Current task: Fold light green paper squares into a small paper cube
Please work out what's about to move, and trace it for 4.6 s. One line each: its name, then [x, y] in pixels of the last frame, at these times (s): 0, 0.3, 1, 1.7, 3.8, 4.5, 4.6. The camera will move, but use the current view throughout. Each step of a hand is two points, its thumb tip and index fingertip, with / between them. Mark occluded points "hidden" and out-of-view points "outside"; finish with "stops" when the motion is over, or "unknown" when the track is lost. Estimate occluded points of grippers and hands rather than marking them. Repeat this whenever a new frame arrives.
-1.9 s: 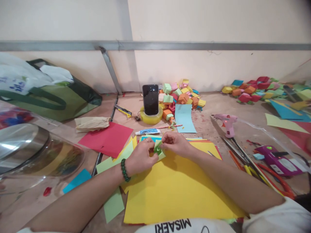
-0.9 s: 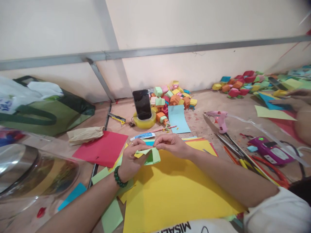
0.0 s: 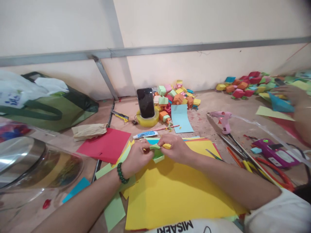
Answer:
small light green paper box: [157, 153] [157, 155] [157, 158] [159, 155] [158, 160] [159, 153] [159, 154]
left hand: [152, 150]/[153, 157] [150, 154]/[151, 161] [152, 154]/[153, 160] [152, 155]/[155, 129] [155, 152]/[154, 162] [159, 161]/[157, 134] [159, 163]/[156, 134]
right hand: [160, 147]/[159, 150] [155, 148]/[158, 150] [154, 149]/[155, 153] [154, 151]/[152, 144] [159, 151]/[159, 154] [162, 145]/[159, 149] [162, 146]/[158, 148]

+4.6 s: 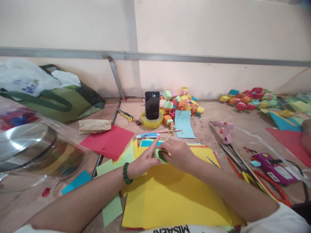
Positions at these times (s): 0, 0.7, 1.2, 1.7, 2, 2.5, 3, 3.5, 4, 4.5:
small light green paper box: [161, 155] [162, 156] [159, 155] [163, 153] [162, 155] [163, 154] [159, 145] [158, 149] stops
left hand: [161, 163]/[160, 135] [161, 147]/[165, 140] [169, 166]/[167, 139] [163, 152]/[169, 144] [161, 150]/[167, 141] [160, 150]/[167, 143] [155, 143]/[162, 135] [161, 156]/[165, 142] [164, 163]/[167, 140] [162, 163]/[165, 136]
right hand: [165, 148]/[160, 150] [166, 148]/[162, 151] [166, 149]/[161, 151] [166, 150]/[158, 147] [167, 147]/[163, 150] [167, 147]/[162, 150] [161, 151]/[164, 153] [161, 155]/[164, 157] [164, 154]/[163, 160] [164, 154]/[160, 156]

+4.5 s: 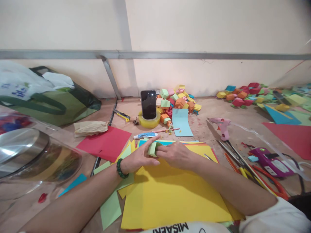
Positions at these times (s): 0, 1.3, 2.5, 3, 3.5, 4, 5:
small light green paper box: [154, 150] [153, 148] [160, 152] [159, 147] [157, 149] [159, 157] [160, 160]
left hand: [160, 163]/[162, 136] [150, 149]/[158, 134] [158, 147]/[157, 134] [157, 143]/[158, 135] [160, 158]/[161, 135] [162, 165]/[167, 142] [159, 169]/[170, 150]
right hand: [161, 153]/[157, 156] [170, 152]/[161, 149] [160, 151]/[152, 145] [163, 145]/[159, 145] [160, 148]/[157, 142] [163, 151]/[149, 136] [165, 151]/[155, 142]

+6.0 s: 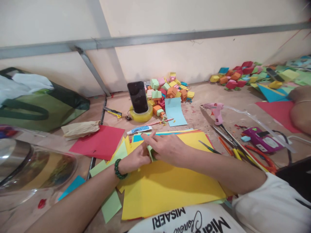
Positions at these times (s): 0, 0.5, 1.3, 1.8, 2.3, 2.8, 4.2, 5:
small light green paper box: [152, 153] [154, 152] [152, 144] [149, 145] [148, 145] [147, 144] [154, 148] [154, 148]
left hand: [154, 162]/[161, 134] [152, 161]/[158, 145] [158, 150]/[153, 130] [147, 140]/[152, 133] [144, 136]/[153, 138] [141, 135]/[152, 130] [157, 155]/[154, 130] [157, 156]/[156, 130]
right hand: [156, 149]/[143, 137] [158, 149]/[149, 143] [157, 141]/[151, 132] [151, 140]/[153, 138] [148, 158]/[147, 150] [152, 141]/[150, 139] [155, 141]/[158, 146] [158, 141]/[156, 143]

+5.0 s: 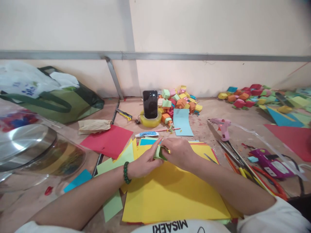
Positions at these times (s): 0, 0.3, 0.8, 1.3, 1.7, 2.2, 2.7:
small light green paper box: [160, 153] [161, 151] [175, 157] [186, 188] outside [192, 221] [203, 227]
left hand: [164, 161]/[164, 136] [165, 160]/[160, 134] [181, 184]/[180, 150] outside/[215, 197] outside outside/[206, 221] outside
right hand: [165, 147]/[163, 148] [166, 146]/[161, 147] [184, 158]/[179, 163] [210, 209]/[204, 209] outside outside outside

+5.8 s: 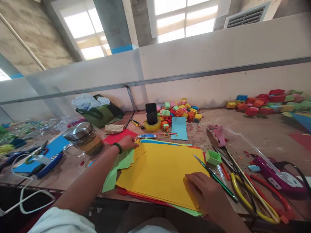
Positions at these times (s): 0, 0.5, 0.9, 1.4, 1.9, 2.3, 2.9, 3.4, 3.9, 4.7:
yellow paper square: [138, 149] [134, 119] [138, 118] [167, 154] [165, 159] [164, 172] [160, 168] [158, 171] [157, 169] [162, 156]
light green paper square: [127, 157] [134, 129] [147, 136] stops
left hand: [140, 145]/[134, 144] [128, 112]/[129, 114] [121, 110]/[125, 110] [152, 140]/[151, 132] [157, 158]/[161, 160] [143, 174]/[154, 174] [149, 181]/[151, 191] [151, 167]/[147, 172] [156, 162]/[161, 163] [158, 158]/[148, 161]
right hand: [191, 179]/[184, 179] [190, 181]/[187, 179] [189, 174]/[187, 166] [178, 156]/[184, 142] [181, 160]/[191, 145] [189, 175]/[186, 163] [176, 213]/[172, 179] [174, 173]/[177, 179] [171, 167]/[174, 171] [176, 164]/[181, 155]

